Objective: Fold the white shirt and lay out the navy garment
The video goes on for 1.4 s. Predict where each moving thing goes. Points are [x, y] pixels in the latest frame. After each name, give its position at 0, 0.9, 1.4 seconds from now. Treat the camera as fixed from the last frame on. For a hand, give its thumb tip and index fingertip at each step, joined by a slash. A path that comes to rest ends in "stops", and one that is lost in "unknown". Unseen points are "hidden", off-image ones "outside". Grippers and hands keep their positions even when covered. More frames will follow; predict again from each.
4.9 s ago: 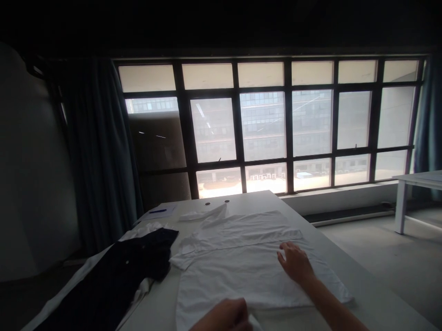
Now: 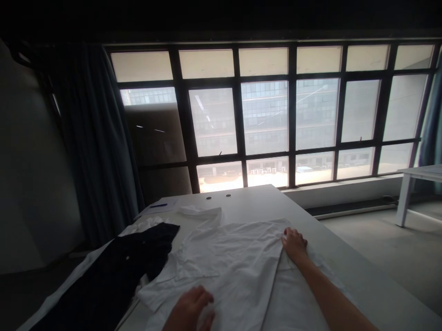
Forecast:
left hand: [212, 315]/[215, 309] [199, 300]/[191, 317] [197, 297]/[195, 310]
right hand: [285, 237]/[286, 235] [283, 237]/[285, 232] [280, 230]/[277, 220]

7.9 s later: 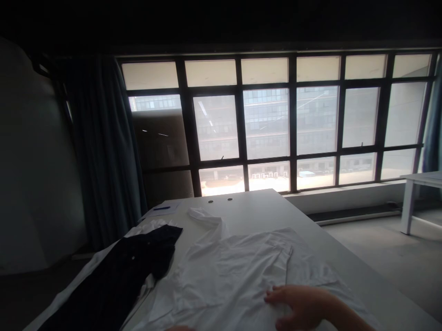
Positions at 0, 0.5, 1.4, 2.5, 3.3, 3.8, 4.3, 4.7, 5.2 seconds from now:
white shirt: [245, 279] [244, 281] [261, 284] [255, 290] [254, 290] [256, 290] [265, 291] stops
right hand: [279, 329]/[263, 297] [268, 292]/[262, 270] [253, 273]/[254, 279] [253, 273]/[255, 280] [253, 274]/[255, 281] [252, 273]/[254, 280] [259, 249]/[256, 262] [252, 273]/[253, 278] [253, 275]/[253, 281]

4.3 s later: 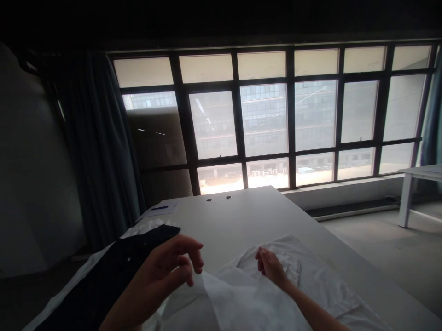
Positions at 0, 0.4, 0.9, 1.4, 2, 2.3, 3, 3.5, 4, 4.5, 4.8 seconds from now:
white shirt: [262, 291] [265, 291] [265, 289] [263, 289] [251, 286] [249, 288] [248, 289] [251, 288] [253, 288] [250, 288] [248, 288]
left hand: [192, 263]/[201, 244] [196, 265]/[193, 256] [191, 297]/[187, 292] [168, 296]/[173, 295] [173, 268]/[175, 270] [172, 267]/[174, 270] [175, 264]/[179, 265] [174, 265]/[175, 267] [206, 256]/[208, 255] [208, 255]/[206, 255] [216, 278]/[218, 267]
right hand: [257, 247]/[254, 261] [249, 272]/[251, 276] [250, 274]/[251, 279] [230, 266]/[233, 260] [229, 254]/[223, 249] [225, 266]/[222, 253] [224, 271]/[222, 255] [220, 273]/[223, 252] [220, 274]/[222, 251] [221, 271]/[222, 252] [224, 272]/[224, 251]

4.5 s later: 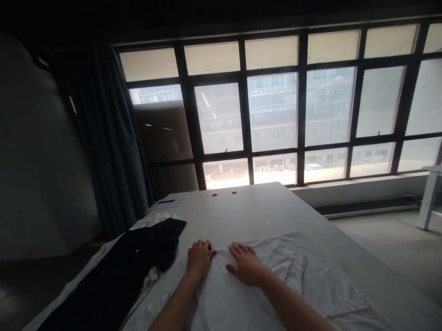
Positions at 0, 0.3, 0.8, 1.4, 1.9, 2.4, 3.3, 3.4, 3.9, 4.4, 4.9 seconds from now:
white shirt: [257, 285] [255, 285] [254, 287] [256, 276] [255, 274] [256, 275] [256, 275] [256, 275] [256, 275] [276, 282] [276, 282]
left hand: [214, 250]/[212, 250] [222, 273]/[224, 263] [235, 313]/[227, 279] [236, 269]/[232, 250] [225, 262]/[228, 255] [239, 274]/[237, 255] [232, 262]/[227, 249] [232, 263]/[227, 248] [233, 280]/[225, 257] [215, 264]/[218, 259] [213, 253]/[216, 248]
right hand: [227, 267]/[228, 247] [230, 268]/[230, 247] [233, 270]/[241, 266] [279, 290]/[276, 273] [276, 280]/[272, 273] [283, 278]/[284, 287] [298, 310]/[300, 297] [307, 322]/[305, 304] [321, 319]/[312, 303] [331, 295]/[342, 304] [338, 308]/[343, 307]

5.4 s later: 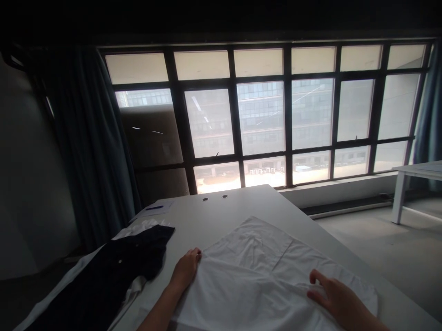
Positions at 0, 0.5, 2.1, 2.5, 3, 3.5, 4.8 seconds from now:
white shirt: [261, 281] [257, 279] [254, 278] [259, 273] [259, 271] [259, 274] [256, 268]
left hand: [199, 254]/[201, 256] [198, 252]/[197, 257] [175, 320]/[173, 294] [193, 274]/[188, 259] [218, 310]/[216, 282] outside/[192, 298] outside/[215, 319]
right hand: [311, 290]/[312, 286] [307, 281]/[305, 276] [297, 310]/[286, 280] [295, 292]/[289, 268] [294, 290]/[289, 267] [293, 287]/[290, 265] outside/[252, 300]

